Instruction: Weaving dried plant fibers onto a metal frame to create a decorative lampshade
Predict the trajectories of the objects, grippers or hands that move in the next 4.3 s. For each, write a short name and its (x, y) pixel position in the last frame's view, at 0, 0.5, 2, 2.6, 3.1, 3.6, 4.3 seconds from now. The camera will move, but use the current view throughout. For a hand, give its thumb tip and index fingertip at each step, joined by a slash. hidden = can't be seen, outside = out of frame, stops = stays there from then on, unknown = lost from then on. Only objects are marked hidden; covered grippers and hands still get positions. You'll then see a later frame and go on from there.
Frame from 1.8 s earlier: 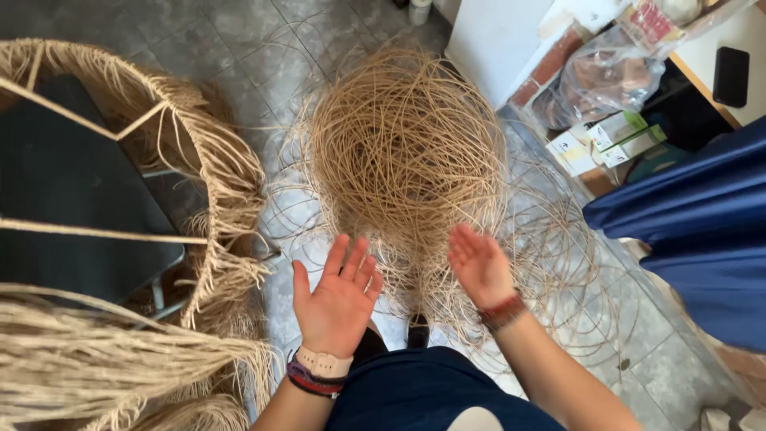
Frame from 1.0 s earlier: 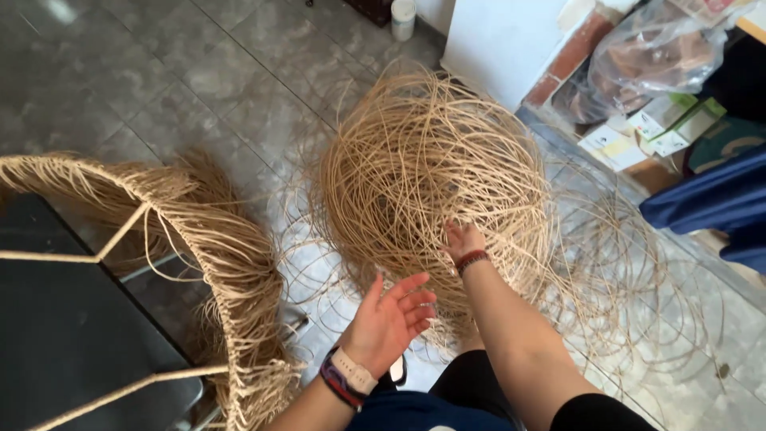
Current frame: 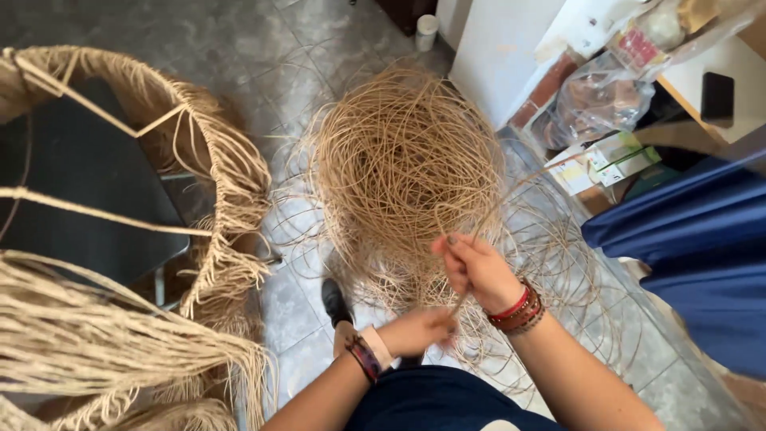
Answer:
long tan fiber strand: (469, 257) (417, 304) (419, 298) (443, 300) (425, 308) (460, 268) (462, 279)
left hand: (451, 331)/(451, 331) (419, 251)/(433, 261) (415, 309)/(432, 311) (428, 324)/(447, 319) (411, 268)/(435, 279) (421, 302)/(435, 269) (436, 311)/(445, 296)
right hand: (449, 242)/(434, 251) (426, 330)/(425, 354) (470, 282)/(433, 259) (478, 293)/(436, 259) (449, 337)/(449, 333) (458, 283)/(448, 282) (472, 243)/(465, 255)

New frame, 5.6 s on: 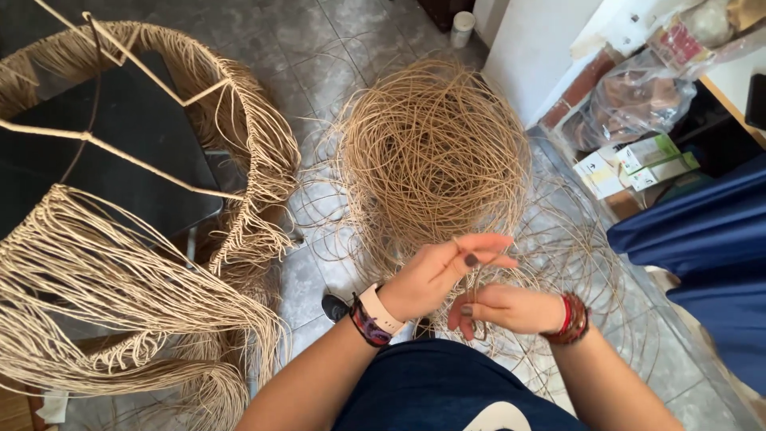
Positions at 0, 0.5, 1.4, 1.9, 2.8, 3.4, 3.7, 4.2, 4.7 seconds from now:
long tan fiber strand: (472, 278) (474, 282) (457, 248) (343, 259) (174, 259) (137, 198) (146, 190) (115, 198) (148, 191)
left hand: (475, 252)/(510, 239) (478, 246)/(498, 260) (351, 279)/(353, 270) (266, 332)/(273, 314) (176, 277)/(156, 274) (137, 264)/(140, 277) (164, 185)/(143, 191) (98, 251)/(102, 250) (129, 243)/(134, 232)
right hand: (459, 309)/(458, 334) (468, 308)/(470, 331) (568, 251)/(570, 257) (422, 225)/(423, 226) (188, 251)/(207, 250) (144, 134)/(163, 129) (146, 179)/(146, 198) (137, 148)/(149, 149) (147, 139)/(142, 151)

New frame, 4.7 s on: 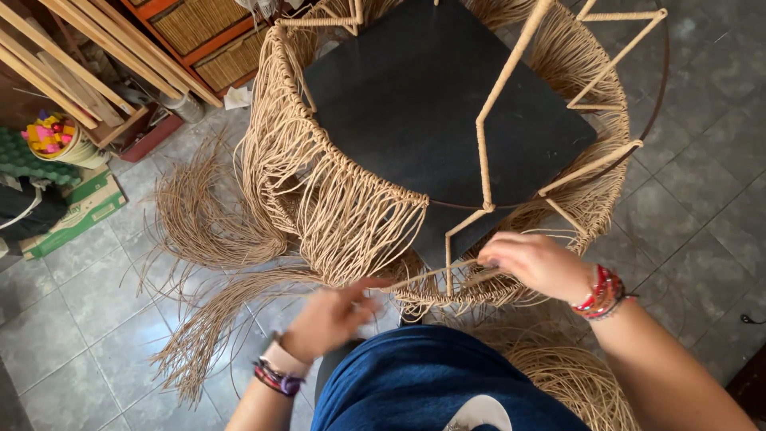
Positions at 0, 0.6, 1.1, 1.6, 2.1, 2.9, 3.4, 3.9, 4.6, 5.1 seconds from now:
long tan fiber strand: (437, 272) (436, 205) (455, 226) (457, 221) (448, 228) (435, 228) stops
left hand: (377, 302)/(389, 285) (445, 229)/(432, 215) (449, 260)/(456, 254) (448, 221)/(452, 214) (447, 259)/(440, 265) (445, 260)/(454, 266) (442, 329)/(436, 350) (442, 314)/(449, 316) (435, 257)/(428, 258) (439, 270)/(437, 269)
right hand: (497, 263)/(481, 257) (449, 223)/(449, 205) (451, 262)/(444, 235) (464, 229)/(461, 228) (447, 237)/(444, 234) (436, 222)/(437, 228) (437, 224)/(435, 230) (439, 225)/(435, 230) (441, 230)/(436, 227) (439, 229)/(429, 226)

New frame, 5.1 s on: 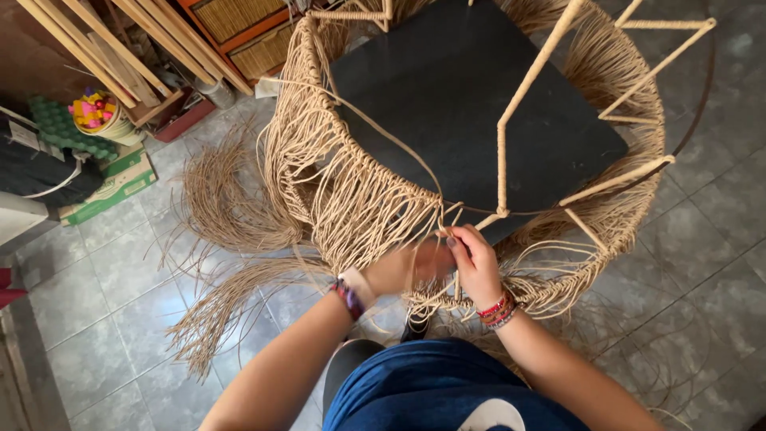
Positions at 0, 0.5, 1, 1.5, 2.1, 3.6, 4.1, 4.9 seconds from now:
long tan fiber strand: (443, 232) (439, 230) (437, 233) (436, 233) (437, 221) (434, 221) (415, 245) hidden
left hand: (445, 276)/(444, 276) (425, 298)/(403, 304) (409, 312)/(401, 326) (411, 298)/(396, 304) (432, 234)/(437, 227) (432, 236)/(432, 249) (276, 276)/(305, 267) outside
right hand: (449, 235)/(439, 231) (449, 235)/(438, 231) (445, 239)/(435, 234) (443, 237)/(431, 235) (437, 238)/(426, 246) (463, 212)/(461, 198) (448, 284)/(453, 261) outside

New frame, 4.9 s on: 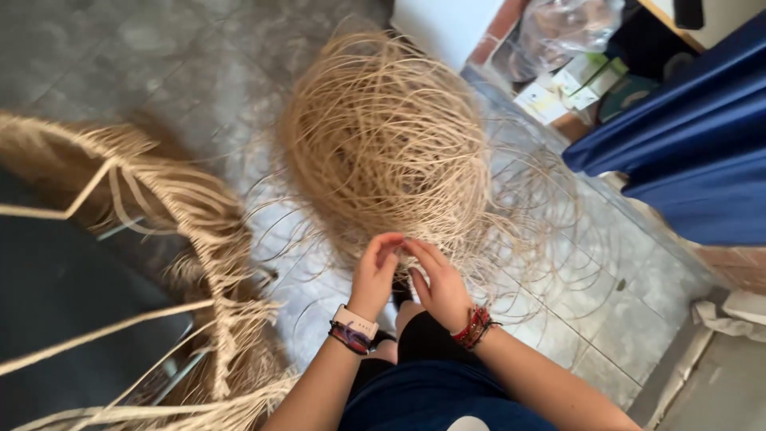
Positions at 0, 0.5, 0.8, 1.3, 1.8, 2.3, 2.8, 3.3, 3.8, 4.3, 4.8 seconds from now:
long tan fiber strand: hidden hidden (431, 172) (460, 169) (451, 180) (454, 192) (461, 208) (461, 212) (453, 206) (465, 200) (464, 189)
left hand: (395, 255)/(401, 234) (412, 189)/(417, 183) (405, 202)/(410, 196) (434, 188)/(463, 205) (453, 175)/(465, 181) (435, 129)/(453, 130) (454, 164)/(478, 152) (458, 203)/(474, 195) (436, 212)/(451, 204) (438, 229)/(449, 215) (436, 220)/(452, 210)
right hand: (412, 269)/(403, 240) (446, 182)/(445, 173) (430, 161)/(435, 155) (467, 165)/(467, 146) (490, 198)/(466, 202) (466, 230)/(465, 244) (483, 179)/(473, 194) (467, 224)/(468, 218) (478, 211)/(459, 211) (487, 202)/(473, 206) (477, 189)/(464, 203)

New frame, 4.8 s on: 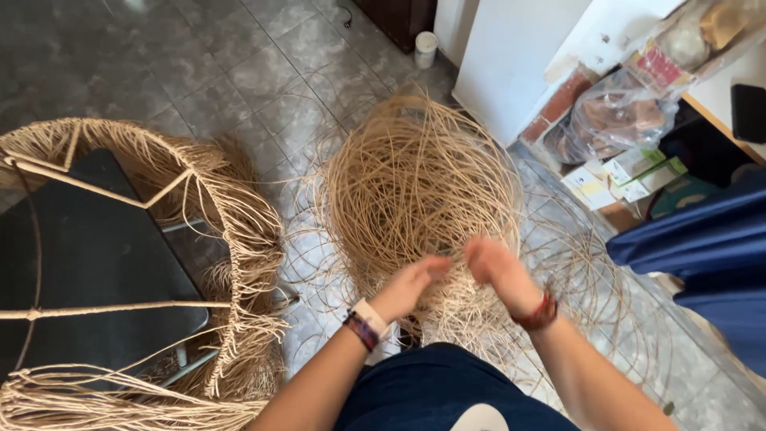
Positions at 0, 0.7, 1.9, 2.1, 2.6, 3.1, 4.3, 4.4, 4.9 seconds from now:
long tan fiber strand: (464, 251) (472, 244) (408, 243) (413, 242) (401, 250) (341, 283) outside outside (86, 428)
left hand: (429, 274)/(449, 268) (433, 269)/(447, 253) (394, 225)/(410, 201) (403, 227)/(422, 207) (294, 243)/(317, 242) (286, 347)/(289, 341) outside outside outside/(71, 429)
right hand: (476, 254)/(462, 265) (486, 230)/(468, 245) (425, 254)/(412, 255) (426, 261)/(415, 261) (497, 251)/(501, 262) (405, 251)/(409, 248) (132, 407)/(149, 402) outside (106, 419)/(114, 420)

